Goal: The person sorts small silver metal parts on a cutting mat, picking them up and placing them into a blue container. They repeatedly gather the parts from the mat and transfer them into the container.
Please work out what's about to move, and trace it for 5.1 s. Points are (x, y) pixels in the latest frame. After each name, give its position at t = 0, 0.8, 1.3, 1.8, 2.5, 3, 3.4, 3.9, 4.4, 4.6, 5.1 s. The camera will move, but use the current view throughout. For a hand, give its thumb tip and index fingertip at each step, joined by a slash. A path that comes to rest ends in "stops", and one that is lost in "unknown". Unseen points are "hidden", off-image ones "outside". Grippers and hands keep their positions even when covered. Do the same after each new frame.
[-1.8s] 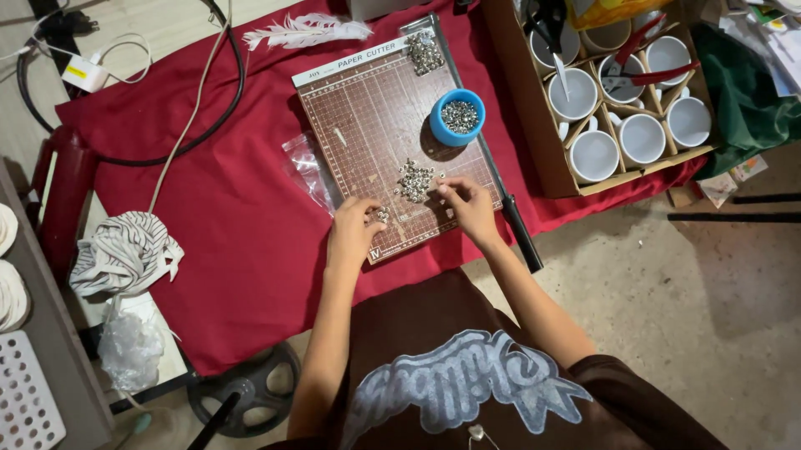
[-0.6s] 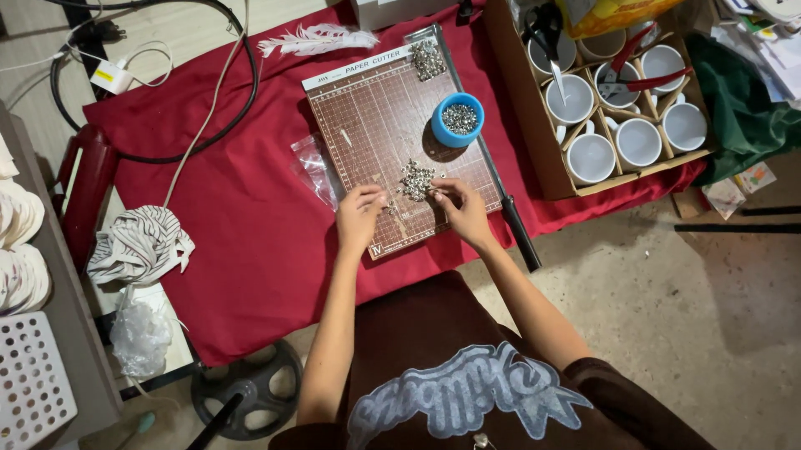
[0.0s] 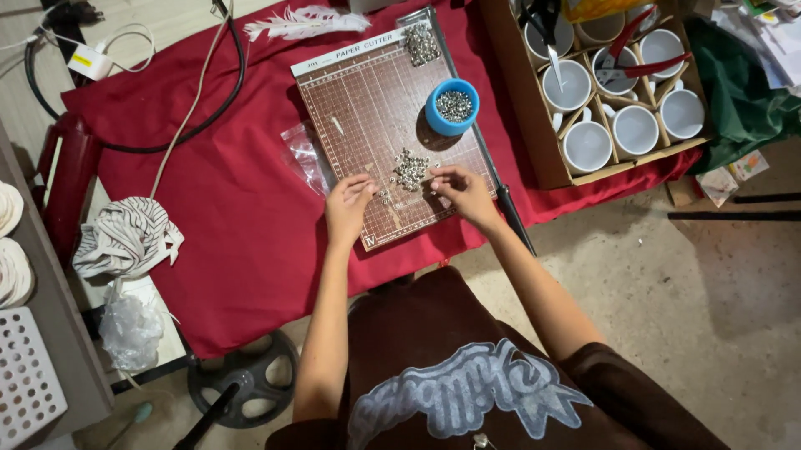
pile of small silver metal parts: (411, 170) (411, 170) (411, 170) (411, 170) (411, 170) (411, 170) (411, 170) (411, 170) (423, 172) (435, 171) (435, 151)
left hand: (369, 187)/(368, 176) (393, 208)/(385, 185) (389, 206)/(380, 195) (382, 208)/(378, 184) (382, 209)/(378, 197) (382, 205)/(380, 195) (378, 200)/(379, 192) (360, 186)/(371, 184) (438, 203)/(398, 159) (459, 177)/(412, 137) (446, 144)/(421, 117)
right hand: (435, 186)/(432, 173) (428, 197)/(429, 190) (393, 204)/(387, 193) (389, 199)/(394, 190) (400, 196)/(400, 188) (397, 198)/(398, 191) (387, 204)/(392, 195) (385, 199)/(389, 193) (457, 207)/(477, 174) (483, 221)/(505, 193) (529, 208)/(528, 184)

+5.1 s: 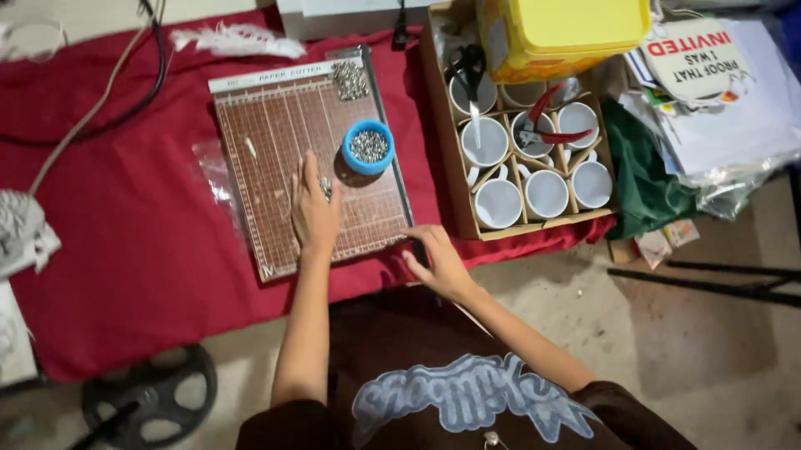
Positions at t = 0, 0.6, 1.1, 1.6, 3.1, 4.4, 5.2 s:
pile of small silver metal parts: (325, 188) (326, 185) (324, 195) (331, 203) stops
left hand: (336, 182)/(307, 152) (336, 184)/(310, 154) (332, 195)/(310, 164) (353, 218)/(307, 165) (342, 205)/(313, 170) (341, 212)/(317, 180) (347, 224)/(318, 175)
right hand: (407, 256)/(405, 231) (401, 250)/(402, 234) (405, 246)/(407, 228) (402, 174)/(406, 162) (379, 159)/(365, 151) (384, 170)/(370, 157) (380, 170)/(373, 164)

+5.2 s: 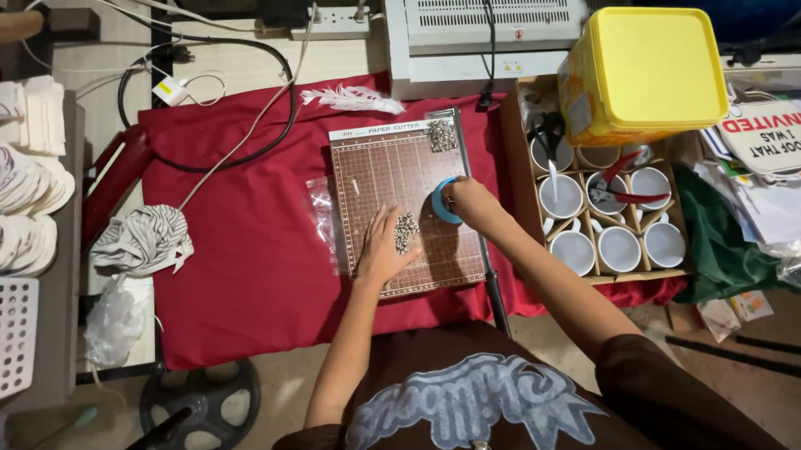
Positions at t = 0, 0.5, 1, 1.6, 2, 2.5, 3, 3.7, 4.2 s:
pile of small silver metal parts: (405, 233) (405, 233) (397, 224) (409, 221) (411, 212) (401, 197) (389, 193) (378, 203) (378, 203)
handful of small silver metal parts: hidden hidden (460, 181) (467, 186) (480, 192) (470, 221) (454, 233) (434, 243) (433, 253)
left hand: (418, 250)/(398, 204) (418, 249)/(397, 203) (406, 227)/(387, 199) (428, 233)/(397, 195) (420, 204)/(404, 180) (412, 194)/(395, 170) (399, 185)/(395, 172) (429, 245)/(423, 241) (422, 241)/(416, 231)
right hand: (452, 203)/(446, 198) (457, 199)/(445, 192) (457, 185)/(451, 181) (462, 170)/(458, 178) (483, 169)/(481, 181) (472, 201)/(472, 209) (461, 212)/(440, 212) (445, 215)/(413, 220) (433, 230)/(413, 235)

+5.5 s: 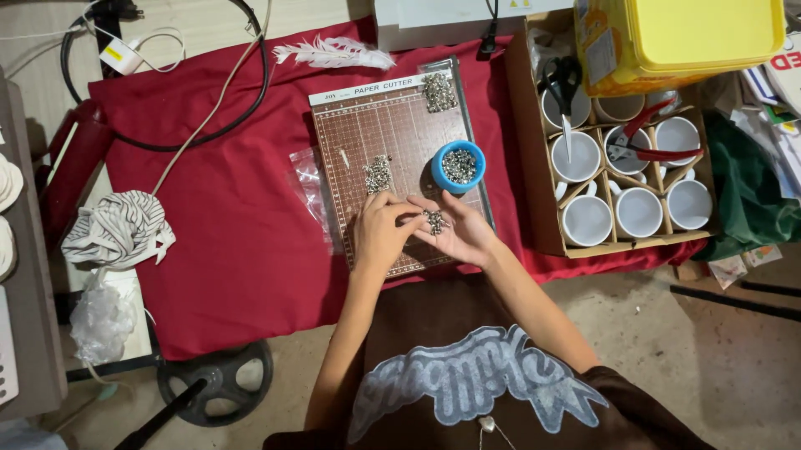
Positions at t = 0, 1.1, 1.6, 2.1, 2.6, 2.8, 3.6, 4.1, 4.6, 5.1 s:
left hand: (422, 221)/(417, 211) (426, 229)/(415, 221) (421, 232)/(410, 228) (419, 230)/(412, 224) (390, 219)/(385, 218) (388, 215)/(384, 211) (373, 209)/(371, 203) (422, 229)/(414, 215) (393, 206)/(390, 202) (416, 215)/(411, 206)
right hand: (446, 191)/(411, 199) (452, 186)/(408, 199) (446, 193)/(402, 207) (442, 204)/(409, 209) (447, 208)/(415, 209) (449, 206)/(418, 207) (458, 206)/(427, 204) (457, 189)/(405, 207) stops

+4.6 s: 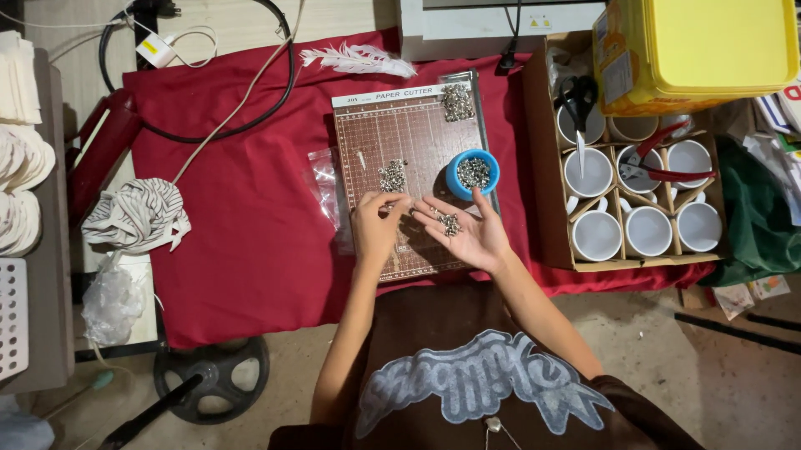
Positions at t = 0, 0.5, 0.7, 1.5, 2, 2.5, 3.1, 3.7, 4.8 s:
left hand: (408, 202)/(404, 197) (429, 211)/(425, 203) (426, 209)/(421, 205) (427, 209)/(419, 203) (431, 215)/(425, 215) (438, 219)/(429, 214) (408, 204)/(404, 199) stops

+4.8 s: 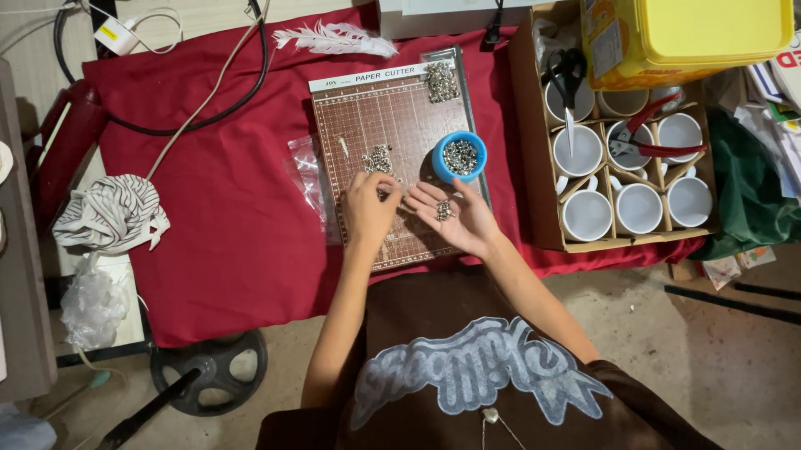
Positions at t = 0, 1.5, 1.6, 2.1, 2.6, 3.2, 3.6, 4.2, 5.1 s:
handful of small silver metal parts: (443, 209) (396, 215) (395, 210) (368, 173) (355, 182) (349, 190) (369, 180) (348, 187) (341, 193)
left hand: (399, 192)/(395, 189) (390, 186)/(409, 173) (390, 181)/(410, 169) (359, 136)/(396, 109) (343, 145)/(370, 114) (336, 161)/(360, 135) (350, 146)/(392, 119) (332, 161)/(356, 134) (329, 166)/(347, 136)
right hand: (457, 173)/(415, 183) (420, 221)/(382, 206) (418, 217)/(379, 201) (388, 191)/(381, 168) (394, 157)/(400, 146) (422, 186)/(422, 172) (384, 200)/(392, 183) (396, 183)/(395, 162) (405, 186)/(404, 176)

